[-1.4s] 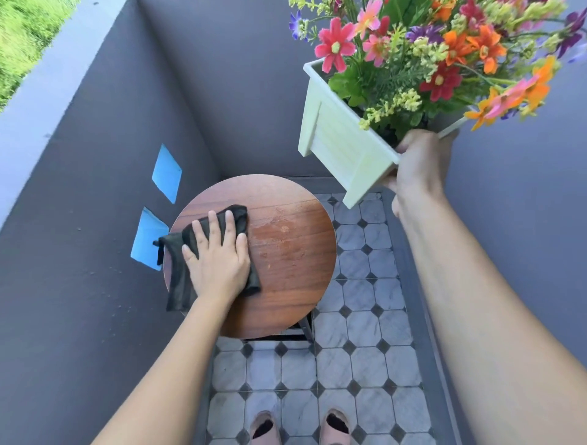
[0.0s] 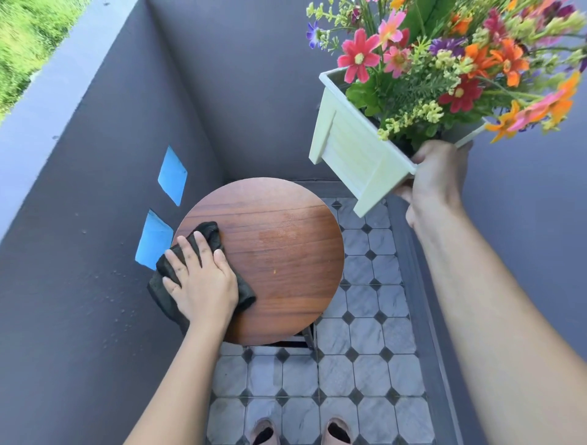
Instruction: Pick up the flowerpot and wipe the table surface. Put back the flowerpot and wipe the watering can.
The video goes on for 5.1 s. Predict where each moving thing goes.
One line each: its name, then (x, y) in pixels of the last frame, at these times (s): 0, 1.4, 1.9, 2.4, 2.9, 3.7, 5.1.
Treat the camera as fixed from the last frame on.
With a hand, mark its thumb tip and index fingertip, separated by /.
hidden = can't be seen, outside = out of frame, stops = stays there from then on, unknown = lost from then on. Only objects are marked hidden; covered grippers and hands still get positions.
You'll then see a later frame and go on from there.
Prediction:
white flowerpot with colorful flowers: (404, 115) (410, 103) (421, 102) (395, 97) (260, 131) (233, 211) (240, 244)
dark cleaning cloth: (197, 277) (304, 238) (304, 293) (223, 280) (99, 260) (134, 280) (159, 304)
left hand: (215, 249)/(193, 231) (351, 254)/(352, 220) (321, 325)/(349, 277) unknown
right hand: (414, 161)/(435, 136) (421, 149)/(454, 128) (436, 155)/(456, 126) (411, 155)/(425, 122) (318, 179)/(316, 152) (310, 216)/(294, 190) (307, 226)/(296, 207)

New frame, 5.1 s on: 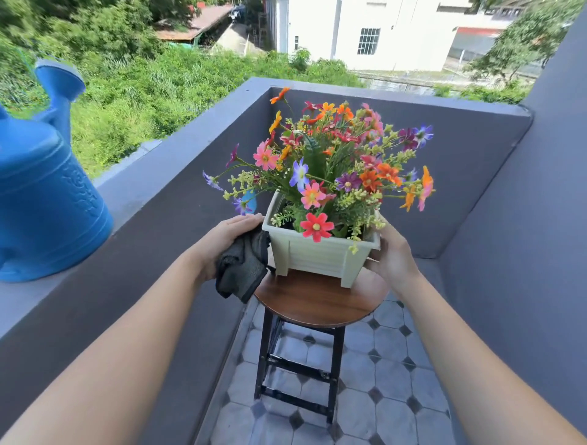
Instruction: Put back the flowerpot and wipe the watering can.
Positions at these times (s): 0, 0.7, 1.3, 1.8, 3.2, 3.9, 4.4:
dark cleaning cloth: (243, 264) (159, 310) outside outside outside (567, 222) (414, 383)
blue watering can: (44, 202) (44, 202) (44, 202) (44, 202) outside outside (418, 381)
left hand: (265, 219)/(272, 225) (175, 207)/(190, 223) outside outside outside outside/(547, 193) (418, 355)/(407, 356)
right hand: (369, 221)/(360, 213) (224, 265)/(198, 290) unknown

